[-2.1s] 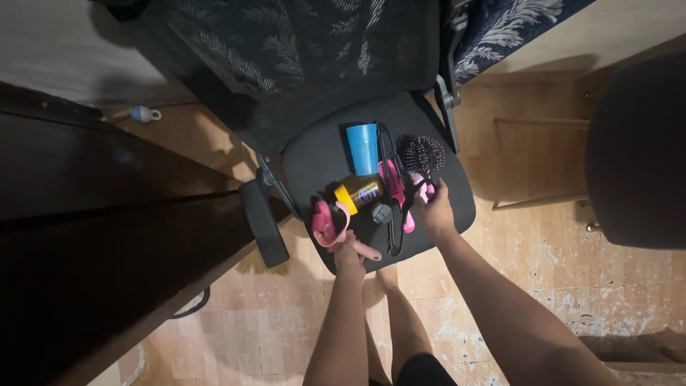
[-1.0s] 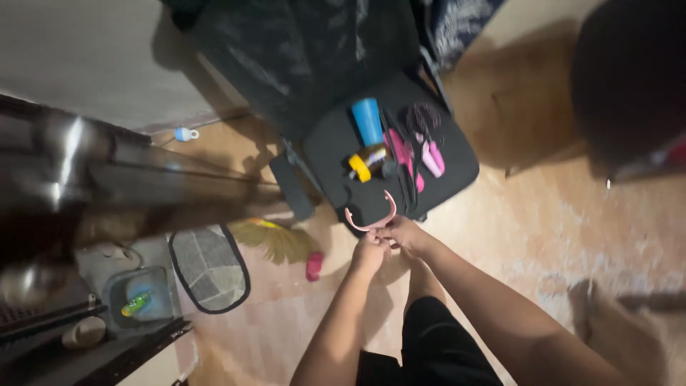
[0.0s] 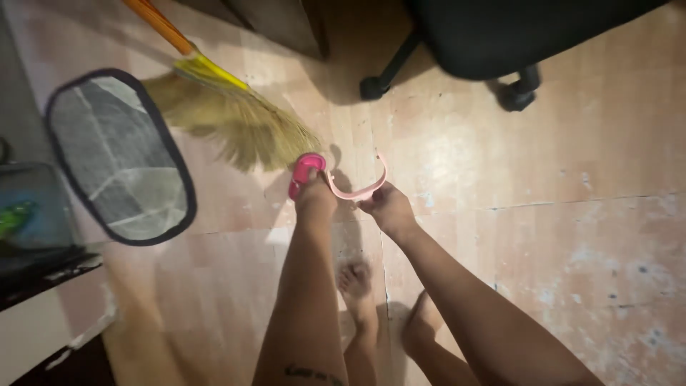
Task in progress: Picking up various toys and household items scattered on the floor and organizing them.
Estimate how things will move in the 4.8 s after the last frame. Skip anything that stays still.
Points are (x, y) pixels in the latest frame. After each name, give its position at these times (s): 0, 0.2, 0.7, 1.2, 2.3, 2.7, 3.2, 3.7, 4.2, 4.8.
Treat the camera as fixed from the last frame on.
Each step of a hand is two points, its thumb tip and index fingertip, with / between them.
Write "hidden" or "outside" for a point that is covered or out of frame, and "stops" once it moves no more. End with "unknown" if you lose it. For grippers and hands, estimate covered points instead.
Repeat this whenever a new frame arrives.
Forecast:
light pink U-shaped plastic handle: (362, 194) (361, 196) (376, 206) (582, 138) hidden hidden hidden hidden hidden hidden
small hot pink slipper: (305, 174) (308, 180) (308, 179) (514, 43) hidden hidden hidden hidden hidden hidden
left hand: (329, 187)/(326, 171) (325, 184)/(317, 169) (324, 202)/(316, 175) (542, 81)/(474, 15) unknown
right hand: (360, 204)/(365, 192) (356, 205)/(361, 193) (370, 218)/(376, 208) (571, 148)/(588, 152) unknown

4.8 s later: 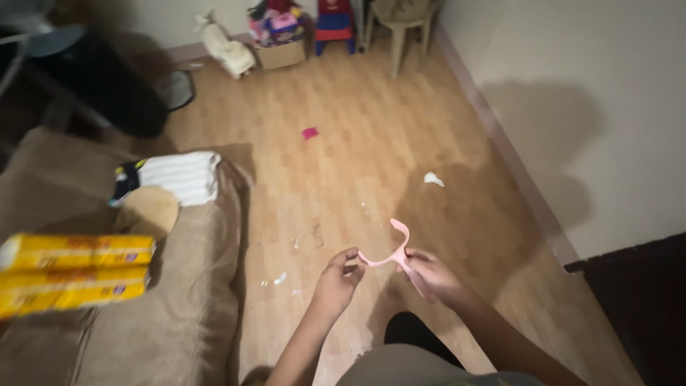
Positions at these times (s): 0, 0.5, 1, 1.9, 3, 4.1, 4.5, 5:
light pink U-shaped plastic handle: (398, 255) (387, 143) (338, 75) outside outside (280, 2) outside outside
left hand: (362, 267)/(355, 250) (362, 137)/(355, 128) (311, 68)/(311, 63) outside outside (281, 6)/(281, 10) (265, 6)/(265, 11) (235, 37)/(236, 41)
right hand: (410, 260)/(400, 257) (391, 146)/(386, 146) (335, 63)/(334, 68) outside outside outside outside (249, 40)/(251, 40)

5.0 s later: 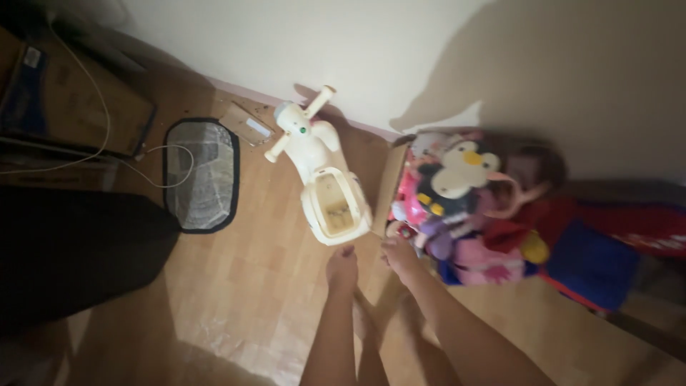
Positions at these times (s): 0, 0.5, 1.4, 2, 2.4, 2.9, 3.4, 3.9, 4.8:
cream ride-on toy scooter: (324, 175) (323, 175) (355, 263) outside outside (540, 371) (563, 337) outside outside
left hand: (352, 251)/(351, 248) (332, 238)/(331, 235) (355, 330)/(352, 318) (419, 379)/(423, 365) outside/(459, 375) (511, 365)/(499, 359) (530, 358)/(515, 345) outside outside
right hand: (381, 245)/(385, 249) (353, 228)/(352, 230) (377, 326)/(374, 325) outside outside outside (605, 363)/(603, 353) outside/(578, 382) outside

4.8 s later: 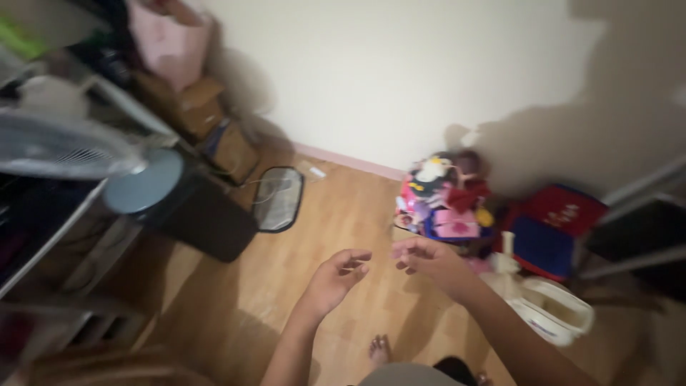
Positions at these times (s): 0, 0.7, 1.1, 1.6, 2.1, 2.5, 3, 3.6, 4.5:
left hand: (366, 269)/(369, 256) (263, 266)/(266, 259) (265, 211)/(268, 209) (261, 159)/(263, 158) (226, 217)/(228, 217) (234, 370)/(237, 369) outside outside outside
right hand: (404, 259)/(394, 251) (278, 243)/(278, 248) (282, 200)/(283, 208) (271, 155)/(271, 157) (234, 201)/(234, 205) (222, 338)/(224, 341) outside outside outside

